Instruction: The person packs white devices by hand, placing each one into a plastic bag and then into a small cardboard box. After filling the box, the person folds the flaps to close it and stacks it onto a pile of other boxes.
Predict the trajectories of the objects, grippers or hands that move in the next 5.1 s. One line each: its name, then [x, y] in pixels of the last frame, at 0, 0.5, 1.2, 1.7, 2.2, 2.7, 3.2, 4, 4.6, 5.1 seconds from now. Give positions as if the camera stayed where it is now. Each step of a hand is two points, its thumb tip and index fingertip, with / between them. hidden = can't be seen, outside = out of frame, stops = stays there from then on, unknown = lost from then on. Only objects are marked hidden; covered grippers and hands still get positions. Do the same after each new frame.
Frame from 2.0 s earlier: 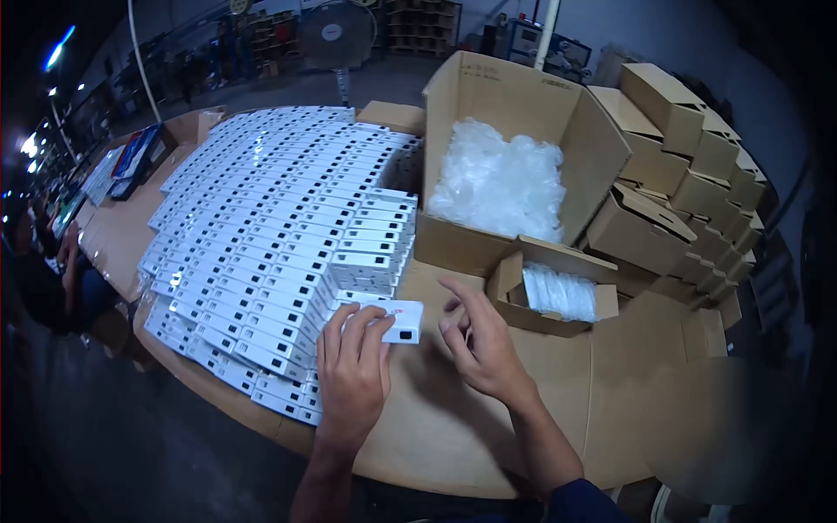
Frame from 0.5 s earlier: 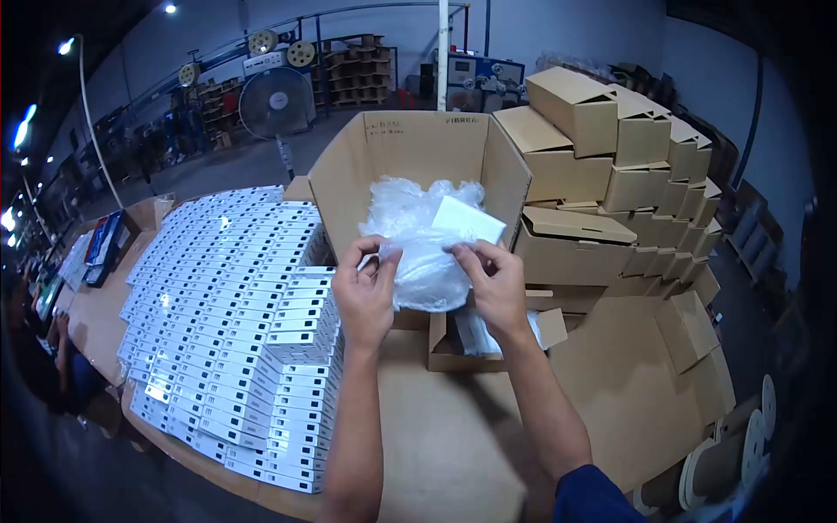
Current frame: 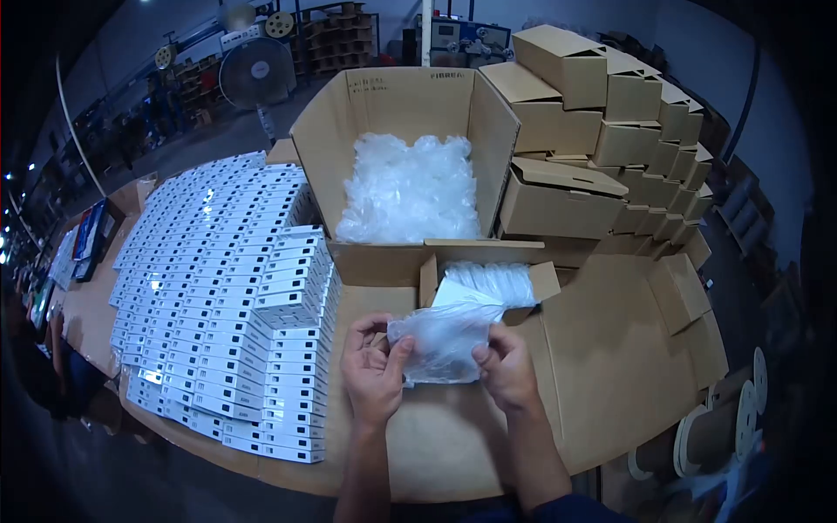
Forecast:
small white device: [463, 314] [481, 376] [486, 400] [504, 391] [519, 380] [514, 369] [463, 380] [444, 383] [458, 406] [452, 402]
clear plastic bag: [439, 346] [456, 391] [455, 416] [465, 384] [460, 396] [463, 416] [455, 415] [442, 403] [457, 401] [450, 398]
left hand: [409, 340]/[382, 311] [452, 392]/[449, 375] [443, 383]/[435, 381] [442, 407]/[436, 391] [461, 411]/[454, 394] [461, 426]/[453, 404] [457, 424]/[445, 392] [403, 394]/[418, 374] [426, 399]/[435, 379] [422, 388]/[438, 386]
right hand: [467, 348]/[458, 329] [465, 400]/[472, 391] [475, 419]/[475, 418] [493, 397]/[484, 400] [509, 406]/[505, 393] [527, 384]/[522, 381] [479, 412]/[468, 378] [475, 393]/[478, 384] [491, 380]/[494, 377] [470, 420]/[462, 409]

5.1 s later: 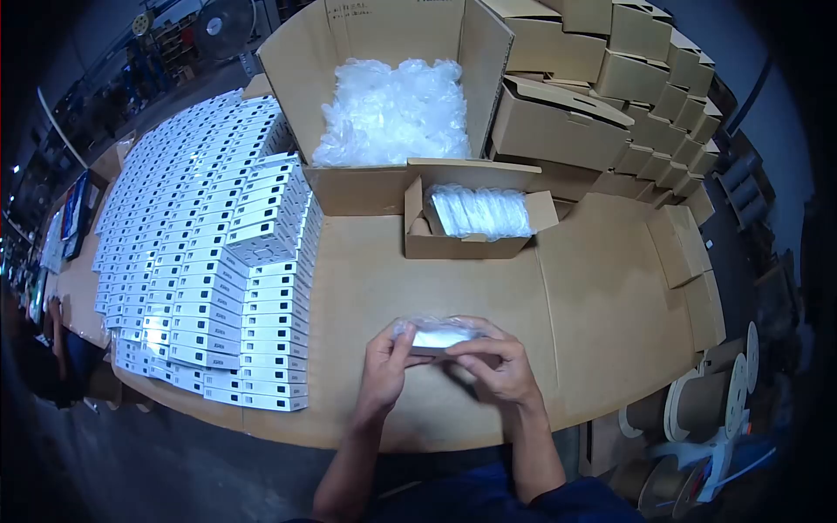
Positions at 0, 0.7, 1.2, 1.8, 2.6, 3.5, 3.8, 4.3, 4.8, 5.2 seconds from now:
small white device: [438, 340] [447, 348] [444, 312] [433, 199] [437, 210] stops
small white device: hidden hidden hidden hidden hidden [236, 238] [236, 233] [279, 262] [423, 93] [449, 86]
clear plastic bag: [437, 336] [446, 348] [440, 312] [433, 198] [437, 209] stops
left hand: [406, 324]/[425, 322] [432, 363]/[436, 339] [415, 324]/[403, 278] [411, 275]/[402, 229] [407, 289]/[393, 251] [275, 285]/[253, 239] [259, 274]/[250, 238] [289, 306]/[287, 278] [364, 132]/[365, 114] [401, 158]/[400, 154]
right hand: [459, 362]/[450, 348] [461, 359]/[462, 335] [474, 326]/[476, 314] [444, 224]/[452, 216] [436, 232]/[441, 226] [315, 244]/[279, 192] [304, 241]/[268, 193] [338, 283]/[325, 235] [431, 115]/[411, 112] [451, 109]/[435, 96]

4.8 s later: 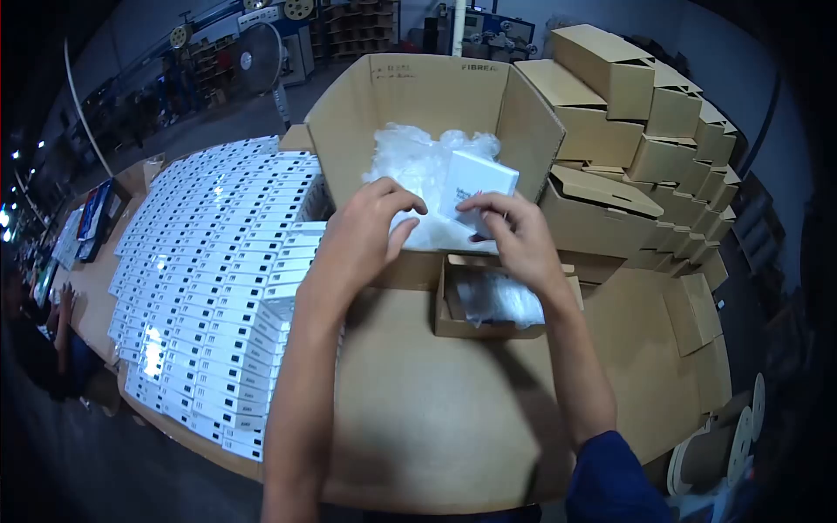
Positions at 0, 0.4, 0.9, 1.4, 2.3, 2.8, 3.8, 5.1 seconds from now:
small white device: [476, 192] [497, 177] [489, 167] [514, 281] [503, 392] [496, 396] [494, 402] [535, 399]
clear plastic bag: hidden hidden [434, 161] [474, 326] [460, 437] [471, 448] [470, 426] [473, 430]
left hand: [414, 226]/[416, 207] [441, 242]/[439, 236] [431, 141]/[426, 148] [466, 337]/[455, 308] [452, 439]/[448, 423] [452, 433]/[427, 400] [470, 421]/[465, 406] [475, 444]/[456, 402]
right hand: [481, 213]/[461, 208] [495, 200]/[481, 185] [460, 193]/[473, 167] [497, 317]/[492, 318] [494, 419]/[496, 414] [498, 424]/[500, 416] [480, 422]/[483, 415] [533, 417]/[535, 398]

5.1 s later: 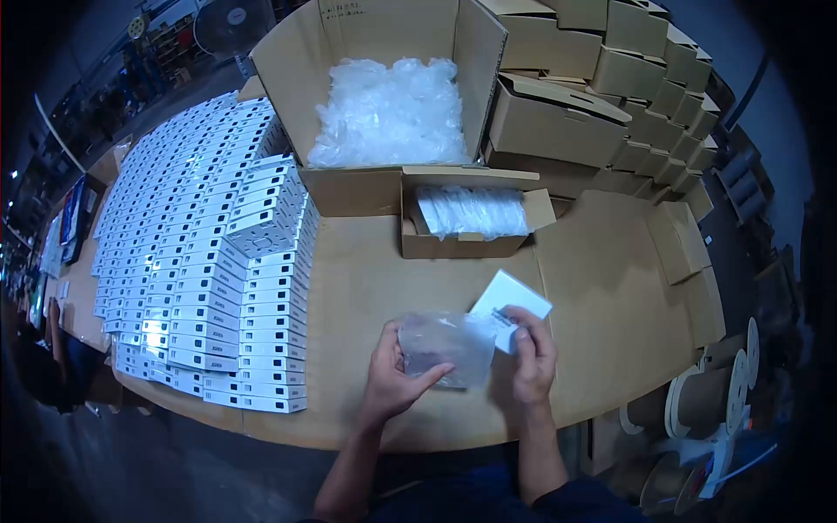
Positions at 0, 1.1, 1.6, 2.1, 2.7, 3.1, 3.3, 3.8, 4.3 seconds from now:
small white device: [507, 311] [436, 306] [417, 307] [412, 310] [415, 335] [411, 346] [399, 343] [425, 332] [424, 333]
clear plastic bag: [445, 349] [441, 353] [429, 360] [422, 355] [415, 330] [411, 344] [398, 341] [423, 329] [423, 328]
left hand: [448, 365]/[423, 319] [443, 363]/[424, 318] [390, 331]/[407, 313] [373, 334]/[394, 315] [376, 331]/[378, 325] [363, 332]/[364, 326] [354, 320]/[359, 316] [398, 327]/[408, 316] [386, 316]/[403, 324]
right hand: [510, 333]/[509, 312] [489, 320]/[445, 305] [466, 319]/[456, 282] [454, 322]/[447, 313] [455, 317]/[445, 315] [445, 326]/[433, 319] [415, 362]/[424, 319] [444, 337]/[441, 325] [456, 335]/[455, 317]

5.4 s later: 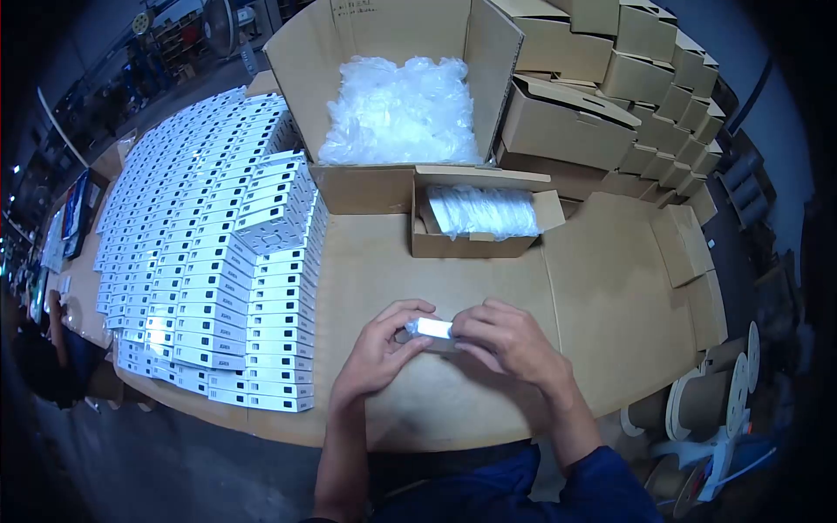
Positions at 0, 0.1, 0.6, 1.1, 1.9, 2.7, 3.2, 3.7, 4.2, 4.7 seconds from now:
small white device: [438, 332] [441, 320] [439, 187] [425, 203] [422, 212] stops
small white device: hidden hidden hidden hidden [249, 217] [262, 252] [371, 172] [462, 74] [450, 43] [473, 60]
clear plastic bag: [435, 332] [439, 320] [440, 186] [425, 202] [423, 211] stops
clear plastic bag: hidden hidden hidden hidden hidden hidden hidden hidden [395, 40] [402, 80]
left hand: [424, 339]/[432, 320] [420, 321]/[428, 297] [404, 246]/[410, 213] [385, 263]/[397, 230] [313, 272]/[292, 230] [268, 269]/[265, 241] [354, 197]/[353, 167] [417, 79]/[400, 78] [378, 34]/[375, 39] [326, 85]/[305, 99]
right hand: [462, 348]/[458, 331] [465, 333]/[462, 316] [449, 201]/[458, 186] [421, 215]/[430, 207] [393, 256]/[388, 208] [312, 234]/[278, 186] [390, 182]/[370, 183] [450, 88]/[440, 72] [410, 53]/[427, 35] [465, 56]/[448, 77]

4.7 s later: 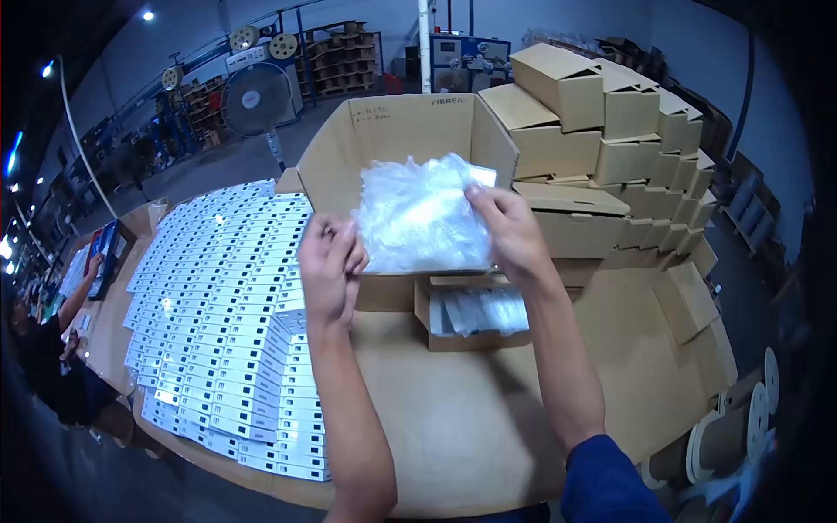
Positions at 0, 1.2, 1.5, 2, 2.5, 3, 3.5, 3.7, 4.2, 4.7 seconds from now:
small white device: [473, 191] [471, 415] [480, 412] [475, 418] [485, 420] [535, 387] [469, 403] [454, 404] [451, 401] [448, 415]
clear plastic bag: [416, 217] [447, 422] [442, 422] [455, 428] [451, 413] [458, 427] [460, 429] [454, 428] [442, 421] [442, 414]
left hand: [354, 223]/[338, 233] [423, 414]/[418, 415] [415, 409]/[402, 398] [444, 429]/[437, 424] [448, 435]/[416, 394] [457, 445]/[441, 429] [462, 447]/[448, 421] [451, 441]/[445, 415] [415, 415]/[430, 404] [409, 419]/[421, 395]
right hand: [467, 190]/[453, 207] [460, 439]/[458, 423] [464, 436]/[469, 424] [464, 438]/[469, 433] [475, 431]/[469, 431] [547, 395]/[571, 362] [496, 409]/[477, 405] [493, 399]/[459, 393] [482, 402]/[479, 399] [480, 414]/[481, 390]

